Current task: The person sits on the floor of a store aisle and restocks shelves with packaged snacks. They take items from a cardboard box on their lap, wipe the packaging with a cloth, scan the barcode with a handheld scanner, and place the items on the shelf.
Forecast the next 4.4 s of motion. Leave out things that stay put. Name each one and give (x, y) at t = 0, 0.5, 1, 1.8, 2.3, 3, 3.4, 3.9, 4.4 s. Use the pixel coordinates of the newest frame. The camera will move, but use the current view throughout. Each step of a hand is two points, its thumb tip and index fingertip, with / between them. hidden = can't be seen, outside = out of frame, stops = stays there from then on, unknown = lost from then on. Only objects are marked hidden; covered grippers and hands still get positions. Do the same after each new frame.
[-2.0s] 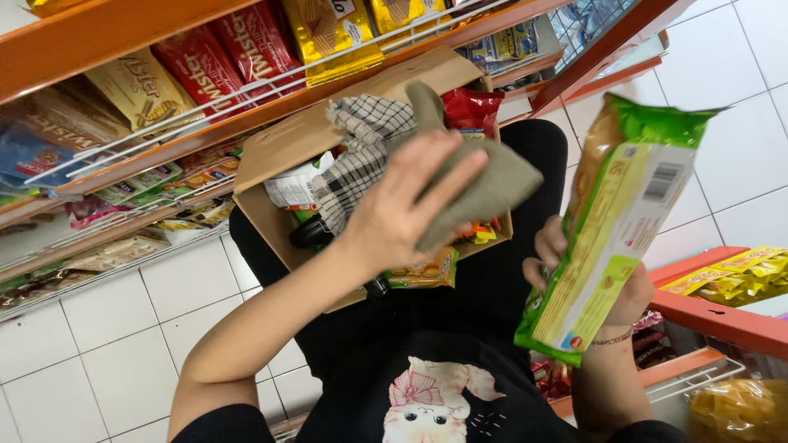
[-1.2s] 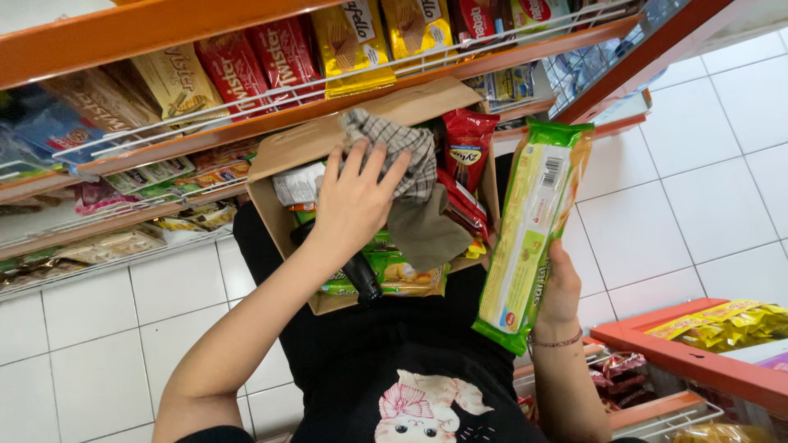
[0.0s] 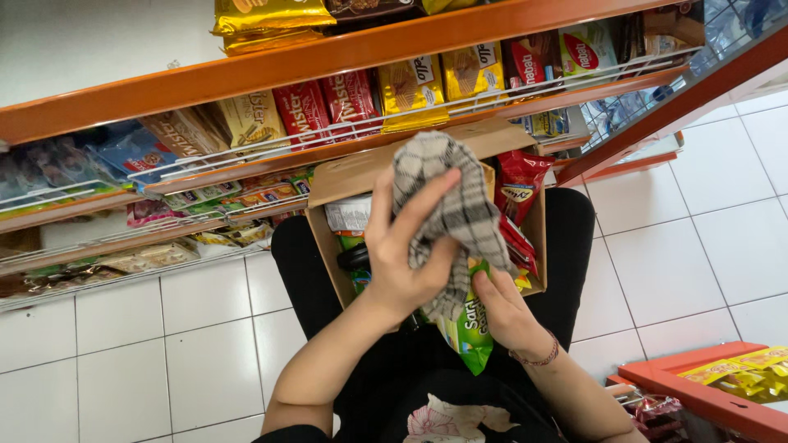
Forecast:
checkered cloth: (446, 209) (452, 227) (431, 285) (462, 282) (463, 269) (395, 226) (450, 230) (440, 226) (440, 226)
green Sari Gandum biscuit pack: (474, 295) (467, 236) (591, 188) (526, 181) (474, 208) (541, 302) (545, 282) (510, 293) (516, 281)
black barcode scanner: (357, 258) (357, 258) (357, 258) (357, 258) (357, 258) (357, 258) (357, 258) (370, 283) (377, 298)
left hand: (449, 232)/(454, 177) (463, 275)/(479, 232) (444, 319)/(415, 275) (471, 336)/(459, 325) (460, 315)/(442, 302) (425, 255)/(398, 218) (485, 289)/(477, 234) (399, 305)/(363, 280) (399, 328)/(335, 281)
right hand: (479, 273)/(463, 238) (482, 260)/(461, 232) (613, 227)/(549, 174) (537, 227)/(523, 179) (494, 245)/(472, 220) (548, 332)/(499, 294) (584, 307)/(512, 259) (530, 309)/(498, 258) (546, 300)/(487, 254)

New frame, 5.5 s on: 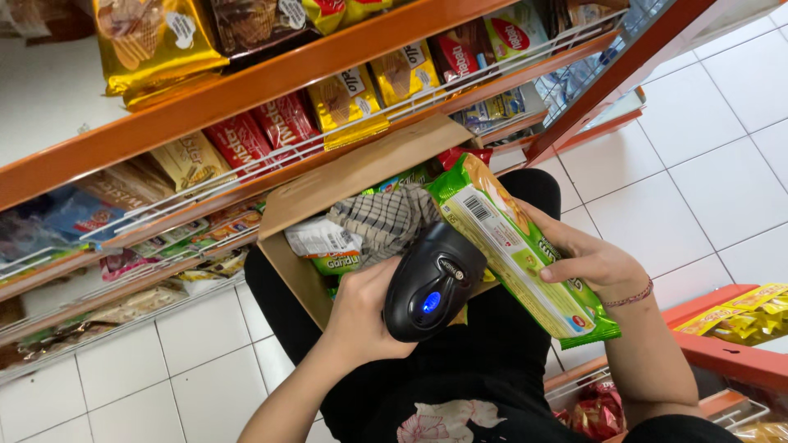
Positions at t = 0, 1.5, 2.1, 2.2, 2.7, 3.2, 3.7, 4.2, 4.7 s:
green Sari Gandum biscuit pack: (520, 250) (594, 40) (602, 17) (596, 21) outside outside outside outside outside
black barcode scanner: (431, 283) (536, 141) (631, 72) (642, 57) outside outside outside outside (521, 52)
left hand: (425, 321)/(419, 265) (495, 248)/(526, 175) (522, 225)/(593, 134) (527, 218)/(602, 129) (529, 148)/(597, 55) (536, 122)/(601, 28) (543, 119)/(604, 24) (534, 125)/(598, 33) (471, 175)/(503, 113)
right hand: (545, 280)/(505, 206) (604, 143)/(612, 104) (615, 135)/(637, 92) (642, 125)/(643, 97) (714, 45)/(702, 34) outside outside outside (603, 59)/(632, 58)

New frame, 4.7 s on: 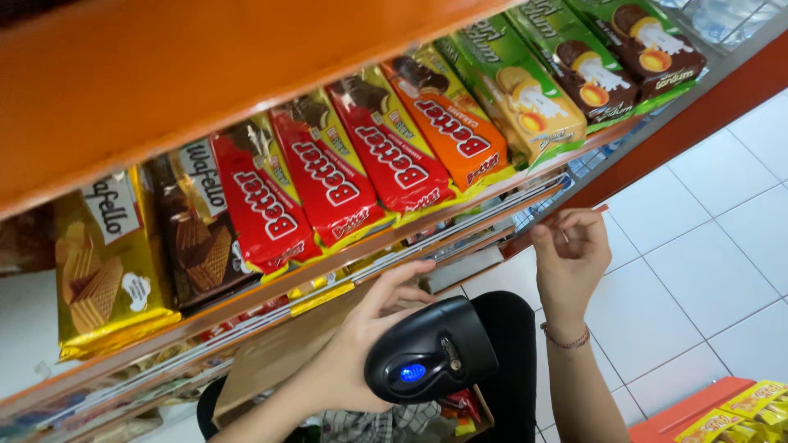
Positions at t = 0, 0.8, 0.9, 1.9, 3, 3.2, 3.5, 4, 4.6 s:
green Sari Gandum biscuit pack: hidden outside outside outside outside outside (368, 432) (366, 436) outside
black barcode scanner: (431, 352) outside outside outside outside outside outside outside outside
left hand: (415, 393)/(441, 319) outside outside outside outside outside outside outside outside/(319, 426)
right hand: (536, 225)/(561, 227) (427, 383)/(436, 380) (424, 392)/(432, 390) outside (511, 432)/(475, 385) (510, 430)/(466, 380) (510, 418)/(465, 376) outside/(494, 416) outside

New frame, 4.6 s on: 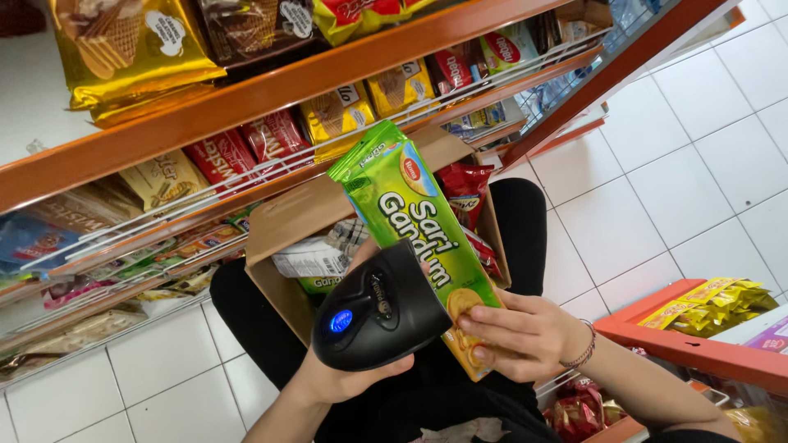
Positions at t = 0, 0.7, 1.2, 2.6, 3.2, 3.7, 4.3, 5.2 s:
green Sari Gandum biscuit pack: (421, 240) (485, 170) (585, 106) outside outside outside outside hidden
black barcode scanner: (379, 310) (429, 239) (510, 160) (662, 109) (671, 88) (666, 75) (553, 94) (299, 338)
left hand: (414, 363)/(377, 242) (464, 294)/(435, 155) (532, 230)/(539, 68) (619, 136)/(697, 45) (626, 123)/(702, 20) (619, 114)/(697, 9) (531, 145)/(552, 71) (328, 356)/(305, 328)
right hand: (483, 344)/(484, 343) (533, 297)/(543, 224) (632, 245)/(620, 200) outside outside outside (677, 49)/outside (414, 289)/(408, 277)

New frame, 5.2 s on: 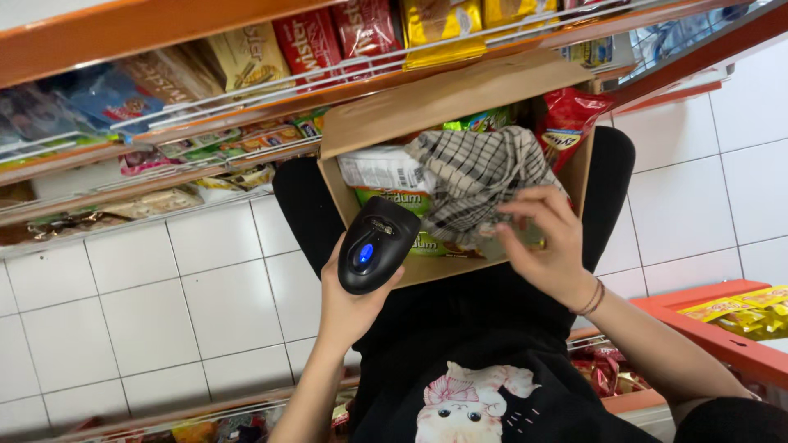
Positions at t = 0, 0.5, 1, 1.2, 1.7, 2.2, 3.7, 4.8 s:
black barcode scanner: (376, 245) (345, 256) (369, 251) (344, 259) (293, 288) (310, 273) (361, 310) (243, 301)
white and green vegetable cheese stick packet: (384, 170) (384, 170) (368, 167) (386, 189) (370, 222) (388, 215) (420, 114) (255, 118)
left hand: (402, 269)/(383, 237) (371, 289)/(363, 274) (391, 291)/(381, 267) (380, 289)/(367, 270) (342, 318)/(316, 249) (343, 319)/(274, 215) (391, 322)/(370, 298) (287, 301)/(208, 257)
right hand: (499, 224)/(500, 210) (418, 262)/(396, 244) (404, 196)/(388, 154) (403, 228)/(399, 183) (397, 278)/(423, 249) (411, 263)/(385, 229) (414, 155)/(362, 138) (257, 223)/(267, 151)

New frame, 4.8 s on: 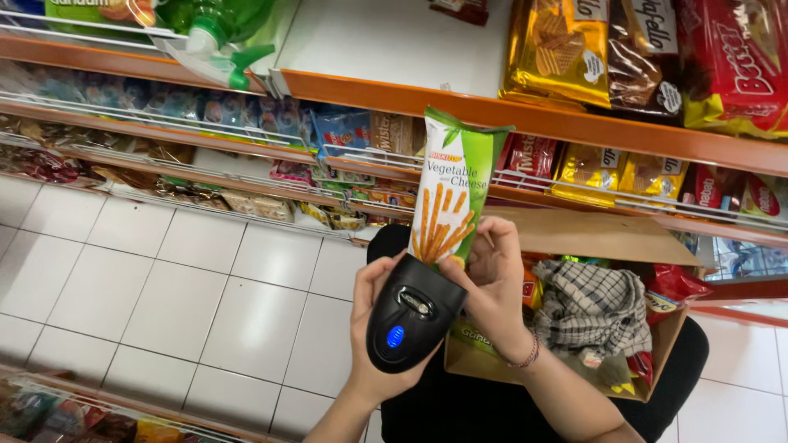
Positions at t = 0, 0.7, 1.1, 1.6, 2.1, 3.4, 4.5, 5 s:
black barcode scanner: (412, 314) (340, 138) (353, 95) (343, 93) (383, 235) (583, 343) (557, 318) (525, 327)
white and green vegetable cheese stick packet: (453, 191) (378, 48) (395, 21) (394, 22) (396, 44) stops
red Zyluc snack packet: (667, 293) (667, 293) (667, 293) (667, 293) (667, 293) (698, 322) (693, 285) (600, 300)
left hand: (443, 330)/(406, 270) (367, 163)/(333, 95) (370, 127)/(346, 58) (370, 125)/(336, 49) (412, 262)/(408, 241) (600, 387)/(598, 357) (582, 372)/(581, 289) (522, 354)/(525, 309)
right hand: (441, 263)/(476, 219) (384, 124)/(386, 79) (406, 79)/(403, 55) (400, 89)/(402, 63) (473, 198)/(474, 184) (687, 321)/(736, 331) (661, 303)/(644, 262) (623, 327)/(585, 294)

